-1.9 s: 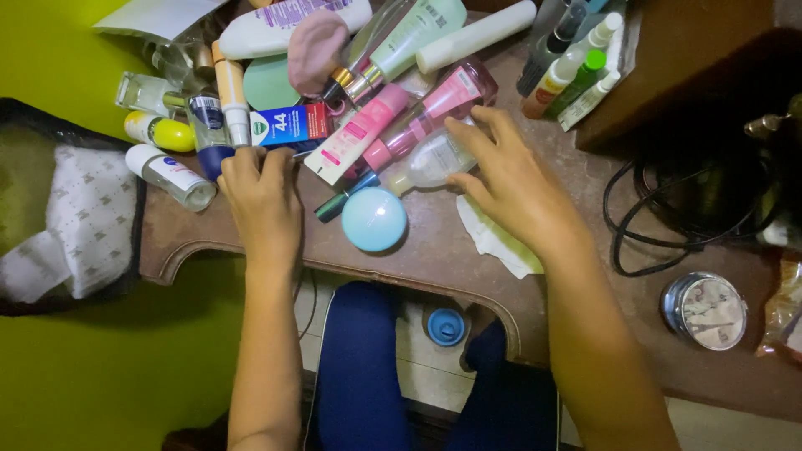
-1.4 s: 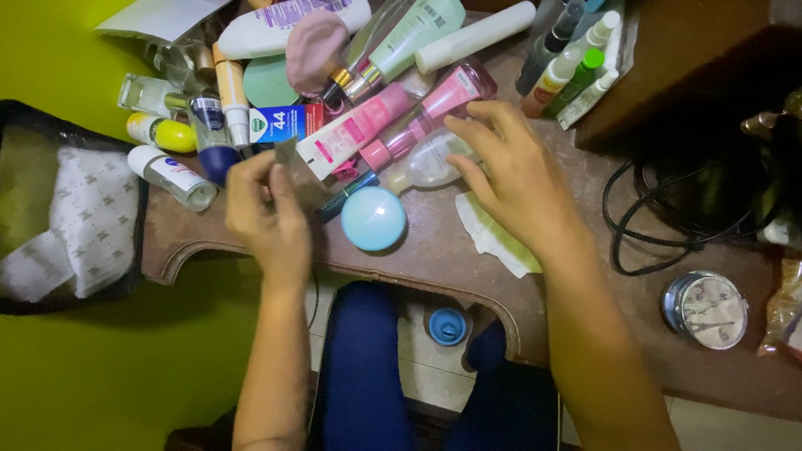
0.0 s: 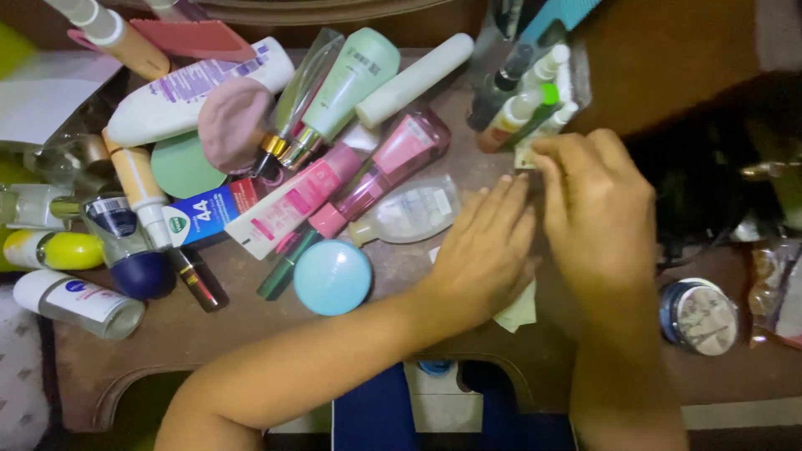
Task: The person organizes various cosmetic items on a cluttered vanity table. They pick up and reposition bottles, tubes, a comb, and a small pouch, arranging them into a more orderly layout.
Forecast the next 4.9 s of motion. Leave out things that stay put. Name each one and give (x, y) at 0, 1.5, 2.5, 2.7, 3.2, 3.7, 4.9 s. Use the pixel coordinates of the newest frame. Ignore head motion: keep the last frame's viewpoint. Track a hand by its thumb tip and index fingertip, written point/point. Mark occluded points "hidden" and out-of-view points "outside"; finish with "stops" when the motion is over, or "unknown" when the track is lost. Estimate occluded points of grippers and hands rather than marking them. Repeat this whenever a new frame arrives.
small white spray bottle: (531, 153) (512, 137) (522, 134) (521, 135) (506, 133) (517, 132) (530, 141)
left hand: (534, 259)/(529, 208) (523, 257)/(535, 186) (525, 251)/(524, 183) (524, 254)/(525, 185) (535, 255)/(532, 183) (495, 225)/(525, 175) (487, 225)/(504, 157)
right hand: (548, 157)/(539, 147) (541, 165)/(538, 128) (532, 187)/(522, 163) (538, 189)/(526, 160) (556, 192)/(535, 139) (551, 226)/(525, 171) (521, 205)/(508, 171)

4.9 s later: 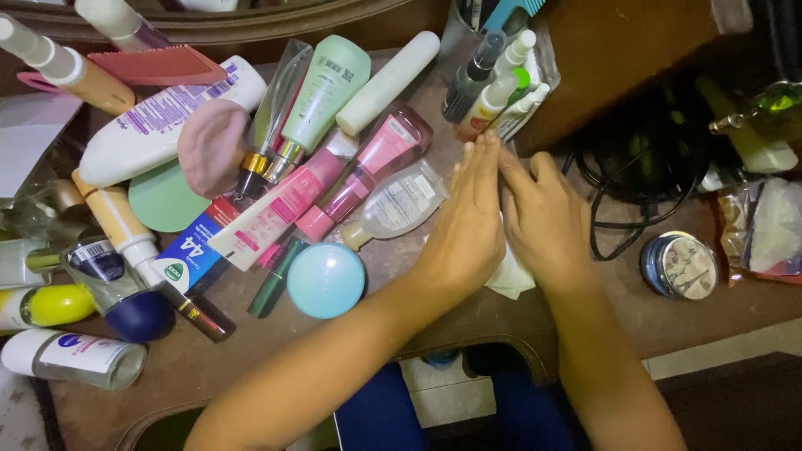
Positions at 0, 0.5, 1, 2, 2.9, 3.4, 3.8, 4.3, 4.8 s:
white tissue: (509, 274) (509, 274) (509, 274) (509, 274) (509, 274) (509, 274) (507, 286) (479, 155) (546, 282)
left hand: (481, 207)/(489, 140) (488, 201)/(494, 142) (485, 208)/(501, 142) (489, 202)/(507, 148) (488, 204)/(510, 151) (494, 200)/(512, 147) (515, 216)/(541, 174) (511, 203)/(539, 168) (526, 213)/(548, 183)
right hand: (510, 184)/(493, 153) (514, 183)/(497, 158) (530, 178)/(506, 144) (539, 176)/(525, 128) (538, 177)/(517, 129) (541, 177)/(521, 133) (506, 214)/(501, 203) (510, 207)/(528, 157) (556, 266)/(576, 247)

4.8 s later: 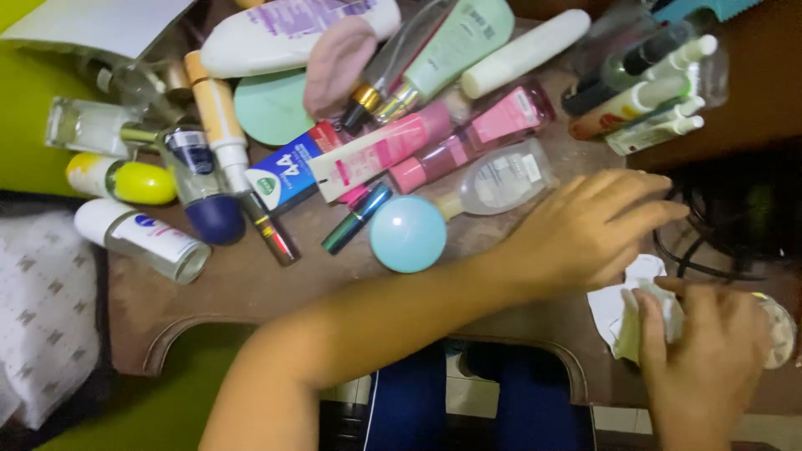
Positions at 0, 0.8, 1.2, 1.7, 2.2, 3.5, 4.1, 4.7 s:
pink hair claw clip: (355, 195) (355, 195) (379, 187) (418, 172) (476, 152) (656, 164) outside (659, 6)
white tissue: (633, 308) (646, 320) stops
pink and white cream tube: (382, 150) (382, 150) (382, 150) (382, 150) (395, 135) (385, 161) stops
left hand: (633, 232)/(677, 208) (613, 262)/(640, 195) (605, 235)/(641, 204) (604, 237)/(638, 206) (611, 183)/(626, 152) (645, 202)/(637, 119) (643, 209)/(639, 143) (645, 208)/(646, 144)
right hand: (641, 295)/(668, 282) (408, 246)/(366, 204) (341, 220)/(343, 229) (349, 237)/(348, 223) (472, 170)/(466, 147) (681, 174)/(700, 152) outside (623, 8)/outside

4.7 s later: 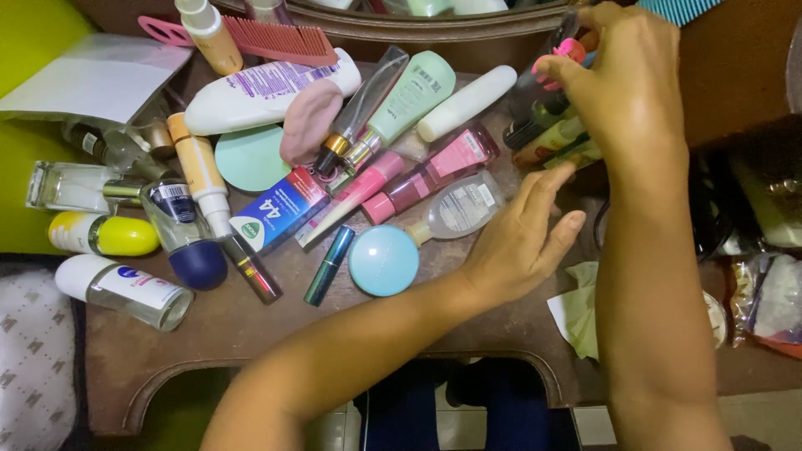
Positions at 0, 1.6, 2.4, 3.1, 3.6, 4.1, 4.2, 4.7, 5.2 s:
small clear glass vial: hidden hidden hidden hidden (390, 161) (596, 182) (576, 170) (567, 180) (553, 173)
left hand: (574, 216)/(569, 166) (474, 214)/(495, 208) (571, 233)/(572, 233) (569, 227)/(579, 223) (563, 227)/(575, 216) (555, 194)/(565, 153) (560, 191)/(570, 151) (551, 192)/(569, 164) (536, 206)/(550, 188)
right hand: (536, 62)/(572, 43) (510, 207)/(528, 183) (319, 268)/(322, 271) (351, 179)/(356, 184) (385, 173)/(394, 154) (584, 190)/(607, 172) (565, 188)/(591, 163) (569, 189)/(576, 174) (564, 178)/(570, 161)

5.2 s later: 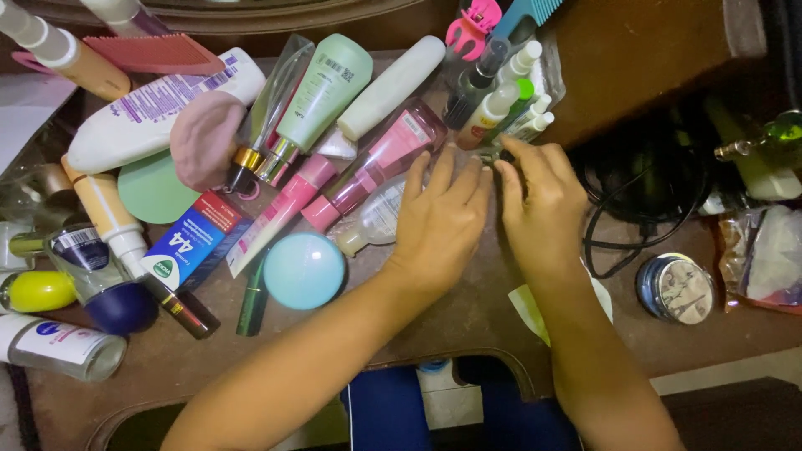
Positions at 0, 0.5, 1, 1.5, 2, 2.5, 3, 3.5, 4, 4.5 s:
small clear glass vial: (491, 153) (491, 148) (494, 146) (495, 140) (496, 135) (496, 135) (496, 135) (496, 135) (496, 135) hidden
pink Hello Kitty pouch: (207, 139) (207, 139) (207, 139) (207, 139) (207, 139) (207, 139) (207, 139) (207, 139) (200, 133) (369, 207)
clear oval bottle with beige cap: (380, 214) (380, 214) (380, 214) (380, 214) (380, 214) (392, 205) (376, 227) (365, 237) (381, 272) (418, 300)
left hand: (476, 193)/(487, 170) (471, 203)/(484, 168) (466, 194)/(476, 166) (470, 197)/(478, 165) (507, 199)/(523, 169) (516, 232)/(537, 219) (506, 224)/(528, 204) (510, 206)/(508, 185) (200, 180)/(115, 163) (353, 305)/(369, 309)
right hand: (500, 158)/(503, 138) (499, 155)/(499, 129) (494, 181)/(485, 171) (497, 180)/(486, 161) (492, 195)/(494, 168) (462, 201)/(464, 177) (437, 206)/(438, 183) (456, 213)/(456, 187) (415, 240)/(394, 219) (540, 346)/(510, 292)

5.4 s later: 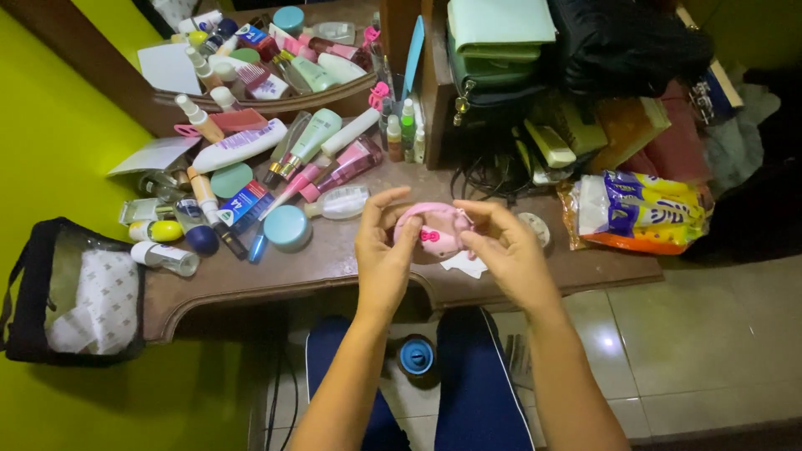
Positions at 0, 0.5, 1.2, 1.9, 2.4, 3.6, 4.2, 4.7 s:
pink Hello Kitty pouch: (432, 231) (466, 217) (501, 63) (502, 21) (495, 7) outside outside outside
left hand: (419, 220)/(408, 190) (444, 206)/(431, 176) (491, 121)/(464, 63) (478, 56)/(471, 7) (477, 29)/(484, 8) (466, 41)/outside (467, 52)/outside (468, 54)/(464, 0)
right hand: (460, 235)/(457, 199) (515, 207)/(518, 197) (531, 81)/(550, 66) (536, 50)/(528, 9) (504, 42)/(497, 17) (484, 25)/outside (473, 10)/outside (475, 5)/outside

